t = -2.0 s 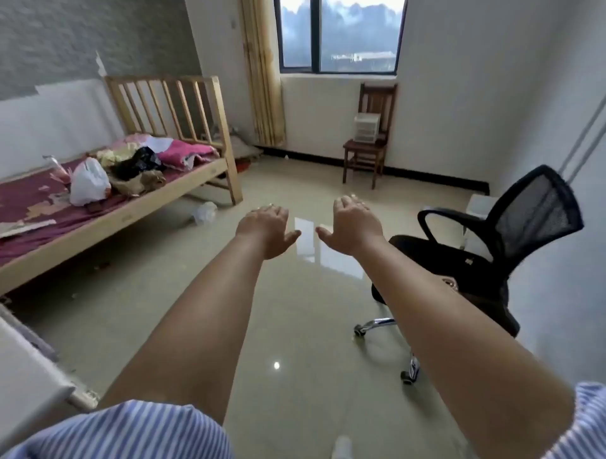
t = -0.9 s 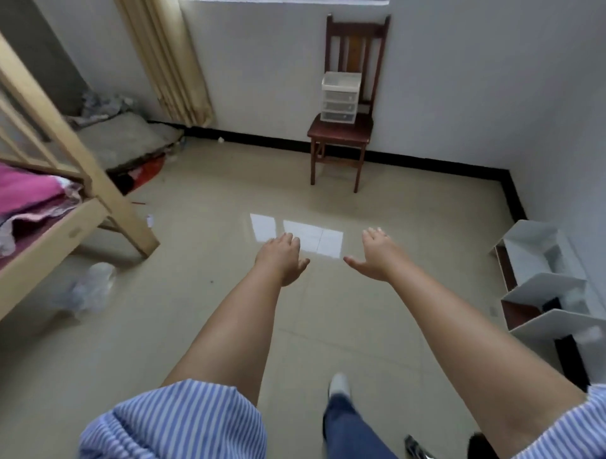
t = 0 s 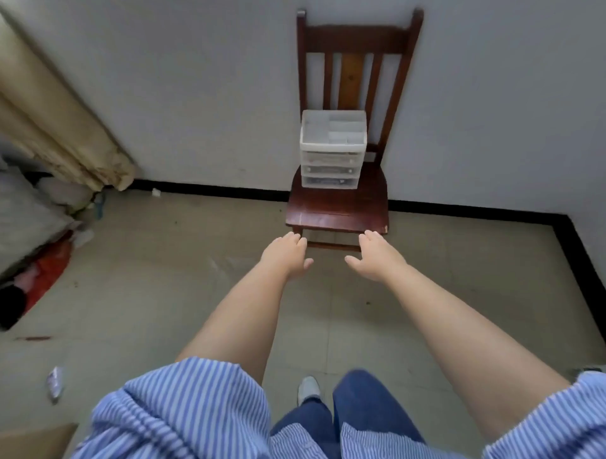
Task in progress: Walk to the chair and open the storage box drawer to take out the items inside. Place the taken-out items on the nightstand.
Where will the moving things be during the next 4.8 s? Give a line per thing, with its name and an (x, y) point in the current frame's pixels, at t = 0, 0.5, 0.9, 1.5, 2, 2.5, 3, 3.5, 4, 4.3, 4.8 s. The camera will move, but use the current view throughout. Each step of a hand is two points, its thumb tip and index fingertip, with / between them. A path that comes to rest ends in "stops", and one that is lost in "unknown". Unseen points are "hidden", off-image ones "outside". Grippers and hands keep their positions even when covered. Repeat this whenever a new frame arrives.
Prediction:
clear plastic storage box drawer: (331, 161) (331, 161) (333, 161) (333, 170) (331, 166) (331, 166) (328, 152) (320, 137) hidden hidden hidden
gray scrunchie: hidden hidden hidden (318, 164) (317, 165) (316, 167) (300, 166) (264, 165) (119, 357) outside hidden
yellow hair tie: hidden hidden hidden (349, 159) (341, 171) (332, 184) (311, 173) (289, 161) (124, 325) outside hidden
left hand: (310, 255)/(301, 239) (309, 170)/(304, 164) (303, 153)/(302, 143) (296, 180)/(306, 174) (321, 170)/(326, 169) (309, 163)/(311, 165) (290, 170)/(288, 165) (262, 167)/(256, 167) (114, 365)/(119, 377) outside unknown
right hand: (346, 256)/(362, 246) (341, 178)/(348, 182) (328, 155)/(331, 163) (330, 181)/(328, 179) (347, 168)/(348, 167) (339, 191)/(334, 180) (325, 163)/(331, 159) (291, 154)/(288, 158) (118, 309)/(114, 323) outside unknown

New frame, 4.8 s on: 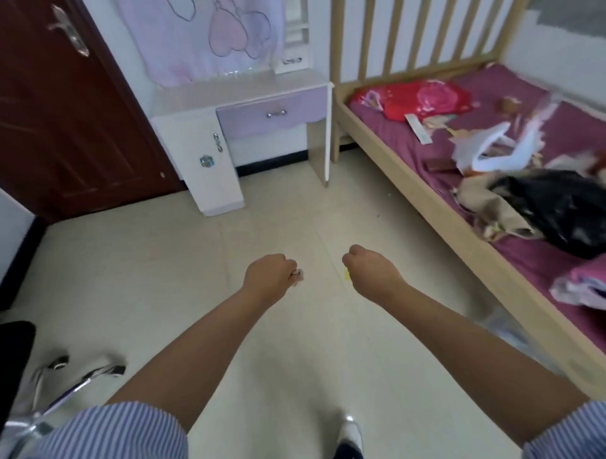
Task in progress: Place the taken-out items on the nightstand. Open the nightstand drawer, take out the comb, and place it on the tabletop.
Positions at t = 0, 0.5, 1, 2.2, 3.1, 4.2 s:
gray scrunchie: (296, 276) (242, 122) (230, 83) (200, 89) stops
yellow hair tie: (347, 274) (275, 118) (258, 74) (224, 85) stops
lilac-fronted nightstand drawer: (273, 112) (273, 112) (273, 112) (273, 112) (287, 129) (294, 169)
teal wide-tooth comb: hidden hidden hidden hidden (266, 107) (269, 125)
left hand: (300, 268)/(288, 275) (240, 113)/(235, 123) (230, 74)/(227, 80) (222, 98)/(221, 94) (253, 122)/(252, 117) (253, 127)/(252, 128)
right hand: (362, 268)/(354, 268) (281, 109)/(279, 113) (260, 66)/(259, 69) (248, 92)/(247, 94) (282, 124)/(280, 121) (280, 124)/(276, 126)

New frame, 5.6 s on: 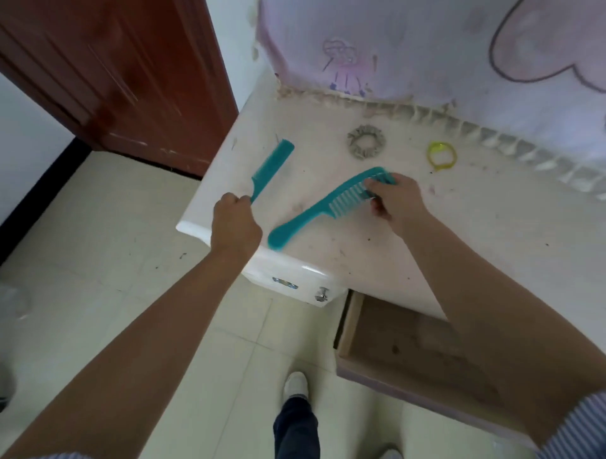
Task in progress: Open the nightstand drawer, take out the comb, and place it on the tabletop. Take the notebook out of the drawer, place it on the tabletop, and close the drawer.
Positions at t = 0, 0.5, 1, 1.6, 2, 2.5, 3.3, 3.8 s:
lilac-fronted nightstand drawer: (436, 364) (436, 364) (436, 364) (436, 364) (436, 364) (436, 364) (458, 381) (458, 341)
teal wide-tooth comb: (331, 203) (319, 195) (310, 198) stops
teal tail comb: (263, 178) (279, 168) stops
pale green notebook: hidden hidden (537, 372) (521, 379) (462, 311) (447, 252) (419, 232) (419, 232)
left hand: (236, 216)/(241, 206) (293, 220)/(289, 199) (515, 398)/(498, 386) (529, 395)/(485, 384) (461, 365)/(426, 334) (418, 284)/(400, 230) (446, 422)/(453, 347) (531, 370)/(453, 331)
right hand: (365, 182)/(374, 185) (372, 186)/(380, 183) (579, 410)/(580, 393) (588, 409)/(605, 438) (559, 368)/(558, 360) (500, 318)/(494, 318) outside/(516, 385) (566, 406)/(588, 340)

